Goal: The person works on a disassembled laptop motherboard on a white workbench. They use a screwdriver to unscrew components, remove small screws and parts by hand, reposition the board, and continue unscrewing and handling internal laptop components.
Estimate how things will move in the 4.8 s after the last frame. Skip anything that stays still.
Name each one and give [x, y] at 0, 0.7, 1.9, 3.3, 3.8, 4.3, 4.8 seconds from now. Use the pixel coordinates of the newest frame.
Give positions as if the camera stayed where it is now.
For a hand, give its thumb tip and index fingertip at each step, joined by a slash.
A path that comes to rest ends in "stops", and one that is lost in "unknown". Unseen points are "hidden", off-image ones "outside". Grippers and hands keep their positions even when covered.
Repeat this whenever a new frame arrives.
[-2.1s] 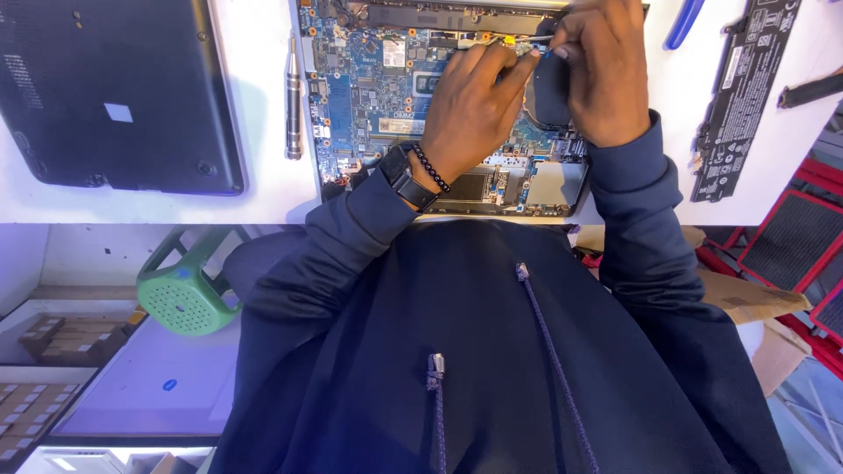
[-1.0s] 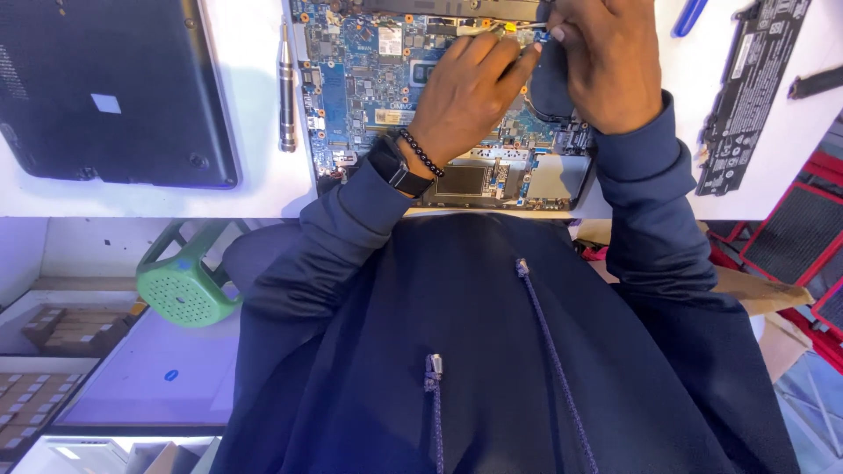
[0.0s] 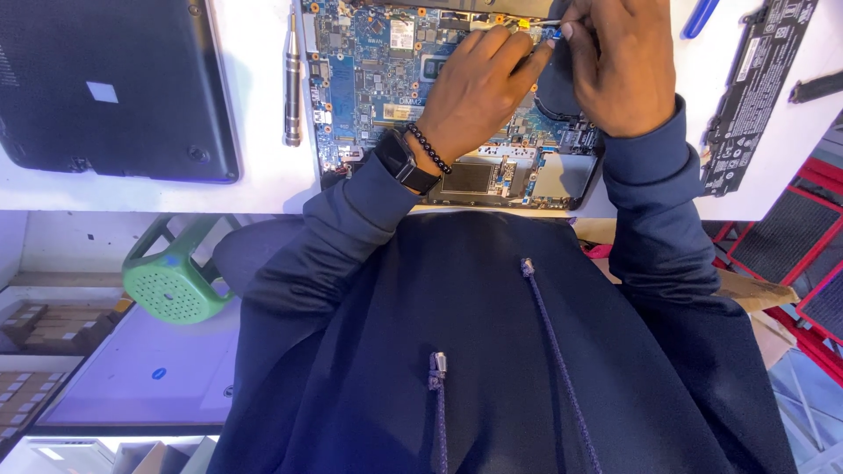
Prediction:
open laptop with exposed blue motherboard: [458, 92] [458, 92] [458, 92] [480, 92] [482, 83] [468, 92] [479, 94]
left hand: [526, 62]/[547, 45] [523, 63]/[546, 45] [525, 62]/[549, 45] [478, 71]/[471, 35] [357, 137]/[343, 116] [370, 144]/[359, 133] [291, 145]/[283, 121]
right hand: [582, 22]/[579, 30] [582, 24]/[577, 27] [585, 28]/[572, 29] [559, 222]/[610, 175] [592, 182]/[632, 159] [605, 171]/[623, 148] [616, 170]/[616, 159]

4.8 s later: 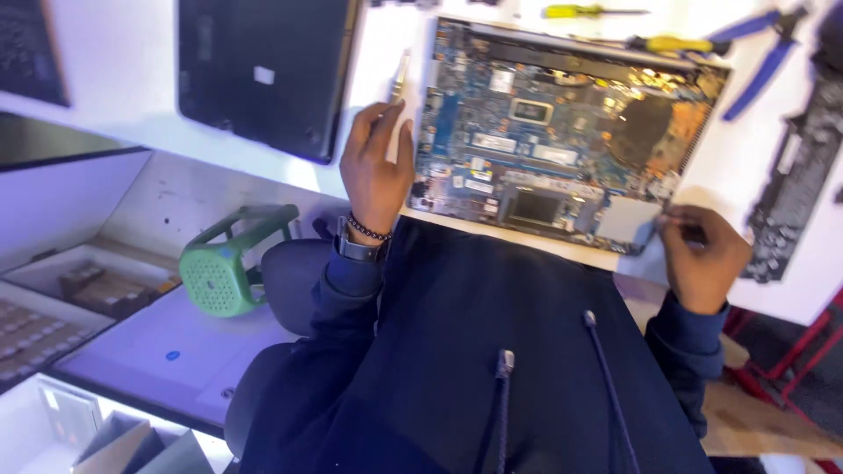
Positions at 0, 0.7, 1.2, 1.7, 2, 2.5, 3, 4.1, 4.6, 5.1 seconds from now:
narrow black port bracket: hidden hidden hidden hidden [438, 54] [414, 73] [415, 93] [414, 89] [408, 90] [415, 92]
left hand: [397, 127]/[398, 106] [397, 123]/[382, 95] [383, 22]/outside outside [430, 103]/[424, 74] [407, 106]/[406, 94] [413, 105]/[410, 85] [434, 160]/[447, 143] [435, 166]/[404, 125] [420, 153]/[412, 133]
right hand: [671, 219]/[672, 208] [660, 200]/[668, 202] [672, 188]/[673, 192] [694, 199]/[698, 190] [506, 156]/[513, 135] [414, 105]/[423, 78] [420, 86]/[413, 70] [428, 97]/[430, 94] [409, 75]/[409, 53] [414, 65]/[416, 56]

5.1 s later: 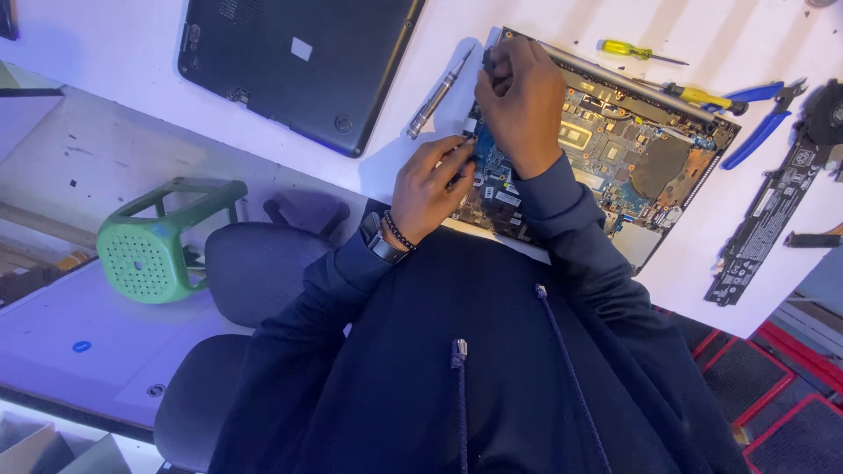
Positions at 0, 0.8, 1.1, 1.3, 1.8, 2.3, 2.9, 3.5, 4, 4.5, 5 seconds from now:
left hand: [473, 161]/[472, 141] [473, 153]/[472, 146] [475, 150]/[472, 141] [474, 147]/[473, 139] [477, 143]/[473, 136] [469, 149]/[476, 138] [460, 105]/[486, 97] [469, 114]/[489, 65] [468, 133]/[496, 55] [478, 90]/[513, 48] [459, 139]/[509, 63]
right hand: [484, 71]/[492, 63] [501, 74]/[514, 43] [497, 69]/[512, 39] [496, 63]/[511, 36] [499, 62]/[507, 36] [494, 98]/[503, 38] [574, 93]/[590, 67] [609, 167]/[617, 152] [613, 157]/[620, 143] [620, 138]/[624, 129] [645, 139]/[652, 132]

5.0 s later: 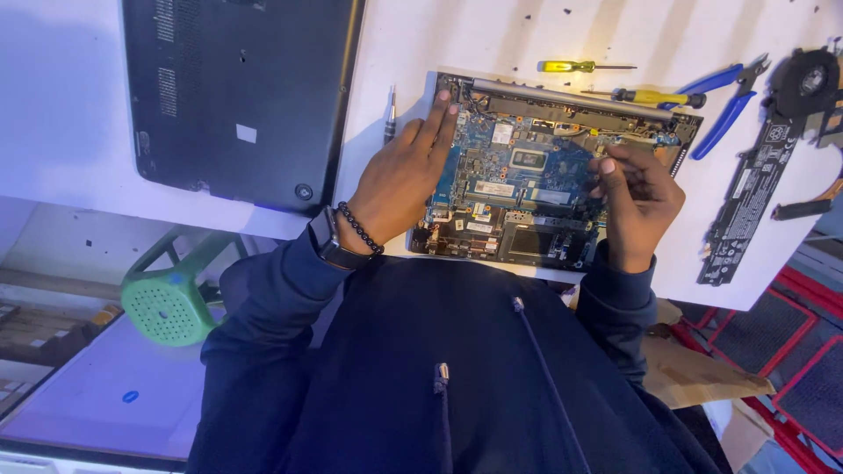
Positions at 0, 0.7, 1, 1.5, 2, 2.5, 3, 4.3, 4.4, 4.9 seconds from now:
small translucent yellow screwdriver: [580, 66] [582, 54] [577, 70] [676, 31] [745, 173] [720, 188] [706, 292] [573, 246] [550, 229] [534, 143]
tiny black screw: hidden hidden hidden hidden hidden [635, 96] [591, 220] [493, 210] [477, 196] [466, 153]
left hand: [423, 183]/[454, 111] [448, 173]/[501, 144] [503, 125]/[520, 76] [512, 87]/[522, 48] [541, 1]/[566, 4] [635, 93]/[634, 99] [577, 208]/[586, 204] [482, 209]/[489, 202] [467, 196]/[474, 190] [463, 159]/[463, 136]
right hand: [605, 159]/[612, 148] [585, 43]/[583, 43] [596, 51]/[606, 30] [656, 43]/[670, 36] [733, 170]/[748, 171] [712, 190]/[722, 187] [689, 288]/[715, 270] [561, 246]/[591, 233] [540, 232]/[570, 222] [510, 149]/[537, 140]

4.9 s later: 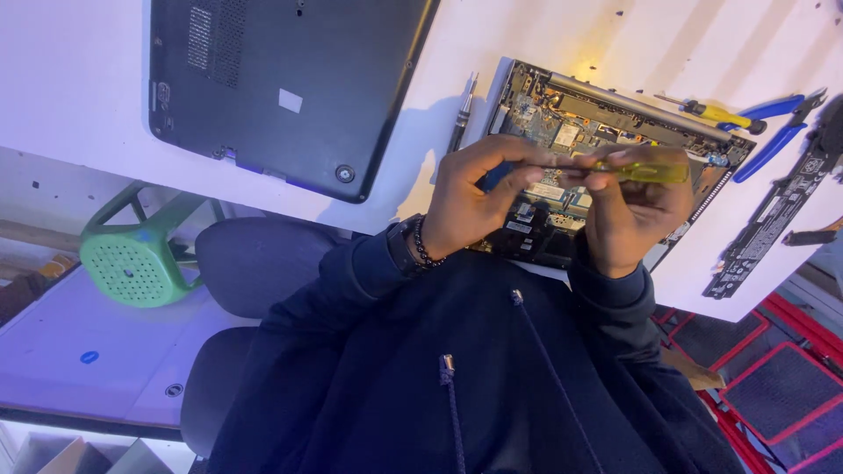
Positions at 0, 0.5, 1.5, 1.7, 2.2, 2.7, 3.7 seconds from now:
small translucent yellow screwdriver: [626, 170] [593, 59] [573, 64] [567, 72] [552, 64] [558, 92] [555, 56]
tiny black screw: [544, 166] [525, 56] hidden hidden hidden hidden hidden
left hand: [540, 172]/[545, 148] [509, 134]/[526, 99] [503, 124]/[520, 97] [501, 123]/[520, 96] [542, 89]/[554, 37] [552, 85]/[568, 54] [537, 70]/[581, 30]
right hand: [598, 171]/[621, 164] [577, 60]/[587, 50] [552, 53]/[553, 56] [553, 58]/[544, 64] [534, 94]/[541, 63] [581, 100]/[566, 89] [569, 55]/[573, 53]

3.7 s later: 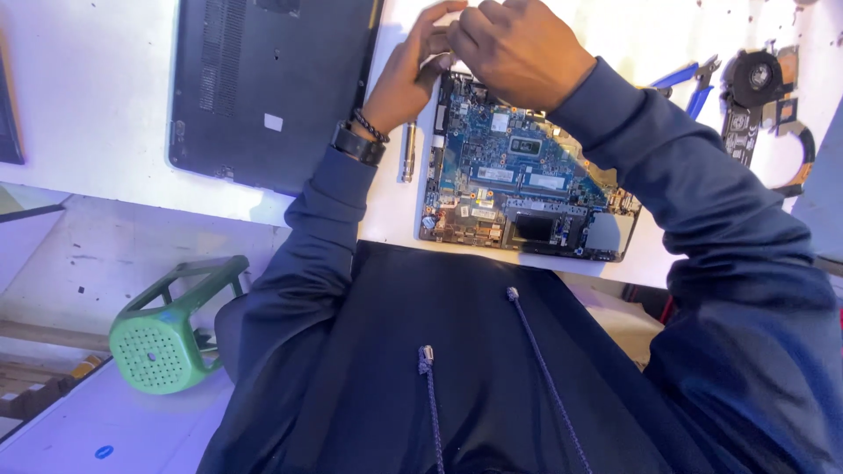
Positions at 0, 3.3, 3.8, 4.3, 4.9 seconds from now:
small translucent yellow screwdriver: [456, 39] hidden [599, 104] [653, 202] [628, 152]

